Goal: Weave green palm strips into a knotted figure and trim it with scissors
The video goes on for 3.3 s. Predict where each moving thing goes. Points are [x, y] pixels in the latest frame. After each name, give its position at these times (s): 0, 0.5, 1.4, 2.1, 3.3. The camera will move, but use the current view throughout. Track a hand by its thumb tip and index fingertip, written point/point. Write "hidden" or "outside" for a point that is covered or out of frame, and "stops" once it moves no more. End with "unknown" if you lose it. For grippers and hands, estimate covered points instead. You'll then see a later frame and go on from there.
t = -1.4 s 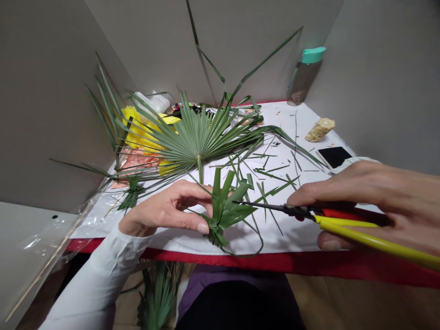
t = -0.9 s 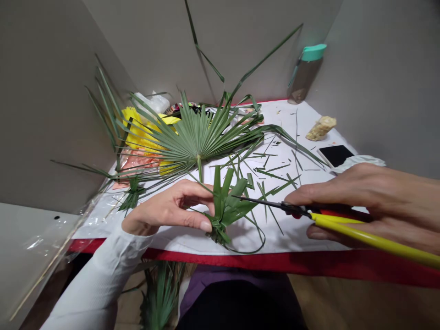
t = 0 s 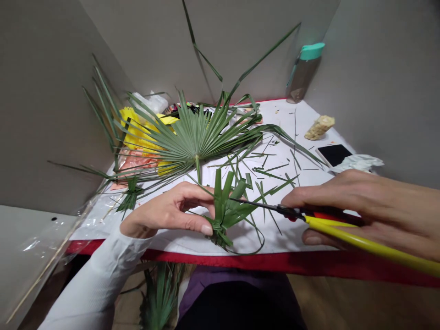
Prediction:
scissors with red and yellow handles: [316, 218] [318, 219] [276, 159] [276, 201] [253, 146]
woven palm-strip bow figure: [222, 214] [224, 216] [217, 247] [228, 253] [211, 169]
left hand: [218, 238]/[213, 230] [219, 235]/[210, 224] [193, 258]/[221, 259] [214, 261]/[243, 242] [218, 177]/[203, 146]
right hand: [333, 221]/[287, 204] [324, 221]/[282, 209] [248, 176]/[252, 148] [254, 233]/[253, 192] [230, 135]/[242, 132]

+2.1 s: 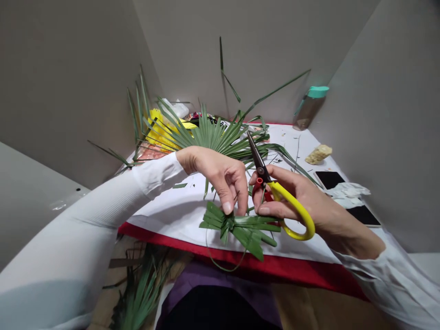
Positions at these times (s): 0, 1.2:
scissors with red and yellow handles: [274, 192] [263, 152]
woven palm-strip bow figure: [234, 224] [228, 165]
left hand: [225, 223]/[245, 221] [232, 172]/[223, 148]
right hand: [255, 212]/[257, 186] [249, 141]/[256, 142]

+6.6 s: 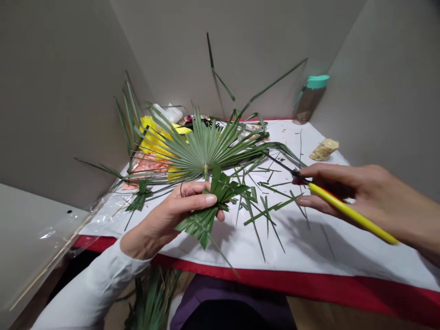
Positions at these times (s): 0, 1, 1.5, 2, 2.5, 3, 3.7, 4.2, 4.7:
scissors with red and yellow handles: hidden [284, 188] [287, 198] stops
woven palm-strip bow figure: [212, 204] [159, 219] hidden [196, 268] [220, 151] [225, 145] [217, 146] [208, 155] [200, 162]
left hand: [224, 199]/[225, 202] [151, 191]/[172, 192] unknown

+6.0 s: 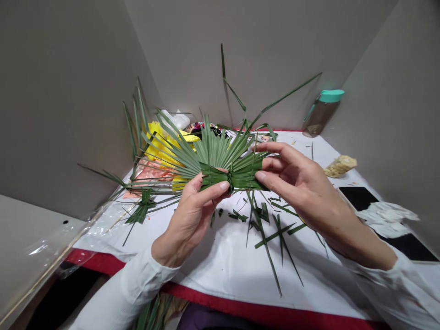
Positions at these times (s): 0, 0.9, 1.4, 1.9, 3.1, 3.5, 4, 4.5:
woven palm-strip bow figure: [231, 178] [234, 195] [237, 208] [238, 213] [211, 216] [88, 261] [74, 250] [68, 247]
left hand: [231, 182]/[226, 171] [234, 200]/[221, 180] [237, 214]/[220, 195] [235, 213]/[217, 196] [206, 216]/[199, 218] [87, 260]/[84, 261] [60, 254]/[65, 256] [52, 246]/[56, 248]
right hand: [255, 173]/[252, 153] [271, 178]/[274, 145] [284, 188]/[292, 144] [293, 207]/[310, 151] [249, 212]/[246, 173] [232, 205]/[228, 191] [158, 208]/[156, 207] [144, 209]/[142, 203]

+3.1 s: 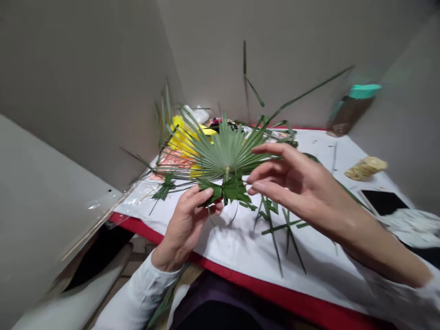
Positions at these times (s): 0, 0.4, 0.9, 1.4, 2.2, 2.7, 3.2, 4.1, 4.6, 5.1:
woven palm-strip bow figure: [224, 191] [132, 213] [122, 206] [118, 204] [110, 185] [121, 168] [100, 157] [105, 163] [173, 168] [177, 174]
woven palm-strip bow figure: [166, 186] [166, 186] [166, 186] [170, 185] [164, 150] [161, 171] [173, 168] [183, 169] [196, 166] [191, 169]
left hand: [220, 189]/[214, 192] [132, 212]/[129, 214] [114, 206]/[116, 209] [109, 200]/[110, 203] [100, 183]/[99, 186] [115, 169]/[109, 171] [113, 167]/[96, 172] [124, 169]/[104, 173] [167, 194]/[145, 177] [157, 183]/[138, 174]
right hand: [256, 184]/[257, 155] [243, 185]/[240, 175] [180, 187]/[178, 186] [168, 188]/[166, 183] [149, 163]/[165, 164] [148, 187]/[160, 187] [157, 186]/[170, 184] [177, 186]/[171, 171] [170, 182]/[170, 171] [167, 184]/[179, 184]

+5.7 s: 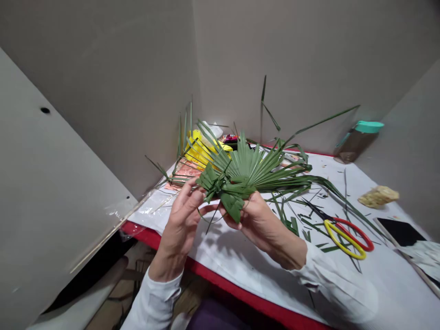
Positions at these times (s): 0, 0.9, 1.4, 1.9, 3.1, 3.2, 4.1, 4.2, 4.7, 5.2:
woven palm-strip bow figure: [225, 191] [204, 209] hidden hidden [173, 177] [171, 177] [167, 183] stops
woven palm-strip bow figure: [230, 186] [205, 203] hidden hidden [175, 176] [175, 176] [175, 180] stops
large fan-shaped palm frond: [247, 168] [247, 168] [243, 165] [286, 123] [307, 92] [308, 93] [310, 95] [308, 104] [290, 129] [289, 129]
left hand: [203, 186]/[207, 174] [195, 207]/[194, 205] unknown
right hand: [221, 199]/[224, 198] [208, 202]/[209, 200] [232, 200]/[237, 201] [310, 149]/[318, 144] [302, 144]/[313, 132] [302, 142]/[314, 132] [293, 135]/[288, 133] [289, 140]/[284, 137] [263, 159]/[260, 157] [256, 163]/[253, 162]

